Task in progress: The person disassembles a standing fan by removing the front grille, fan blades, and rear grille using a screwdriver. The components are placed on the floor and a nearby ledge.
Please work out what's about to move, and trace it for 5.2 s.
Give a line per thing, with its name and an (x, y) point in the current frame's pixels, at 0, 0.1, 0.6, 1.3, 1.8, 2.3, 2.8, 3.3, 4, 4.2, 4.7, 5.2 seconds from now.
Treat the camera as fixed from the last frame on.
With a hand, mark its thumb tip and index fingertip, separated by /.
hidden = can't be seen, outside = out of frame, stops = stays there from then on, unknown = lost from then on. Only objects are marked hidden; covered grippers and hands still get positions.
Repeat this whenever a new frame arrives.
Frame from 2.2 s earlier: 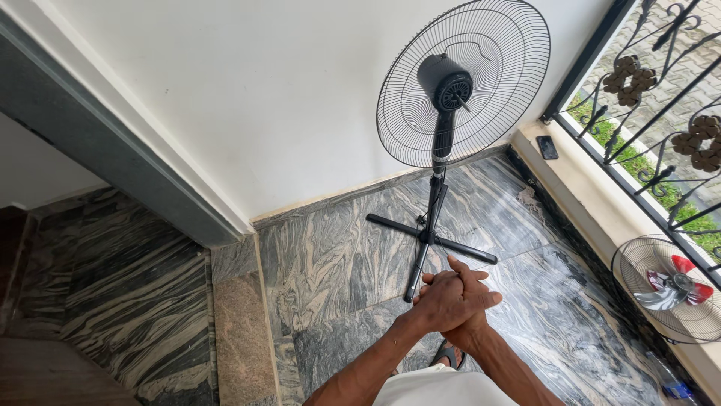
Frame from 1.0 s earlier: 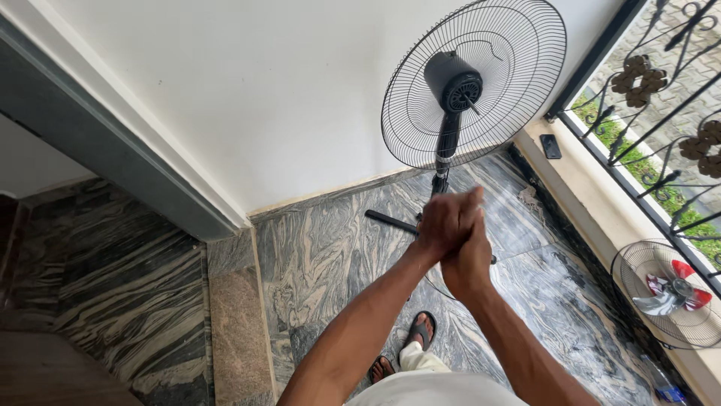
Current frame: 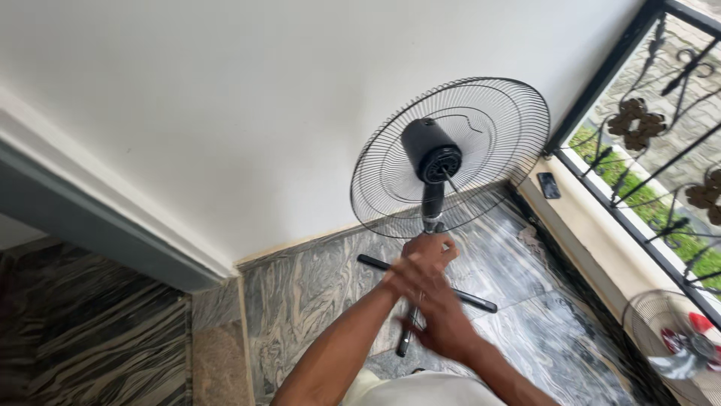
black standing fan: (434, 189) (432, 189) (463, 189) (484, 213) (478, 218) (475, 224) (470, 230) (463, 182) stops
left hand: (456, 253)/(449, 251) (458, 260)/(452, 254) (385, 149)/(407, 146) (496, 172)/(497, 154) (497, 156)/(485, 164) (496, 160)/(483, 167) (456, 170)/(461, 172) (417, 331)/(417, 334) outside outside outside outside
right hand: (398, 317)/(397, 273) (440, 286)/(454, 249) (504, 238)/(521, 223) (486, 210)/(527, 197) (489, 211)/(528, 202) (490, 214)/(530, 205) (490, 223)/(529, 210) (512, 308)/(522, 301) outside outside outside outside

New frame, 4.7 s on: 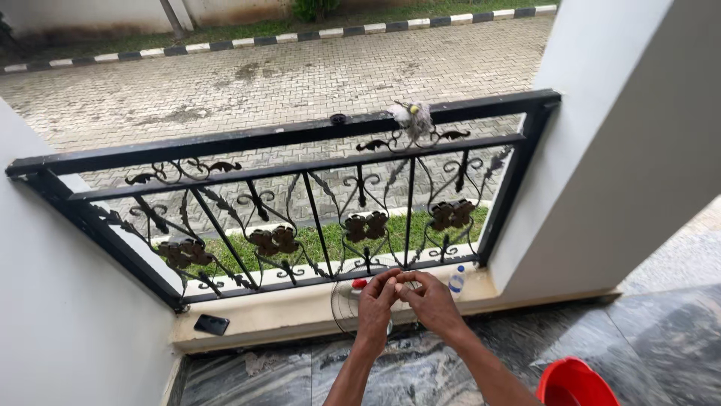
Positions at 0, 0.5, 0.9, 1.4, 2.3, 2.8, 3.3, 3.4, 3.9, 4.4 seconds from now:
yellow and black screwdriver: (411, 108) (411, 108) (399, 109) (392, 94) outside outside outside outside outside outside
left hand: (393, 276)/(399, 269) (379, 193)/(377, 186) (364, 187)/(360, 186) (358, 208)/(352, 208) outside outside outside outside outside outside
right hand: (398, 283)/(400, 276) (403, 151)/(404, 150) (393, 107)/(411, 99) (410, 93)/(408, 93) outside outside outside outside outside outside

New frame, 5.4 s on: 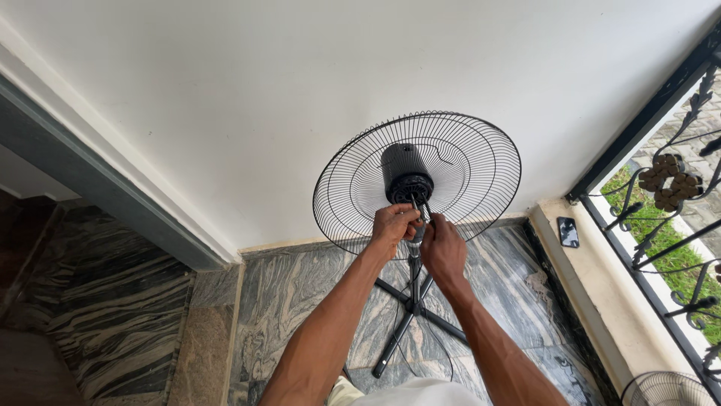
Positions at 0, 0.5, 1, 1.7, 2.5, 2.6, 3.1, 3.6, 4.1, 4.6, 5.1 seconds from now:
yellow and black screwdriver: (429, 218) (435, 225) (433, 214) (437, 224) (437, 225) (440, 223) (438, 223) (441, 227) (442, 230) (442, 230) (442, 224)
left hand: (419, 213)/(417, 210) (420, 211)/(421, 213) (426, 224)/(432, 227) (430, 214)/(442, 224) (433, 219)/(445, 229) (433, 222)/(441, 233) (434, 221)/(444, 231) (435, 221)/(445, 231) (438, 221)/(443, 233) (439, 221)/(441, 233) (432, 224)/(441, 231)
right hand: (428, 224)/(431, 217) (441, 225)/(434, 222) (438, 210)/(440, 208) (453, 231)/(448, 232) (450, 233)/(444, 237) (445, 238)/(450, 232) (452, 236)/(448, 231) (459, 238)/(448, 233) (439, 246)/(448, 231) (441, 243)/(444, 228) (444, 242)/(451, 227)

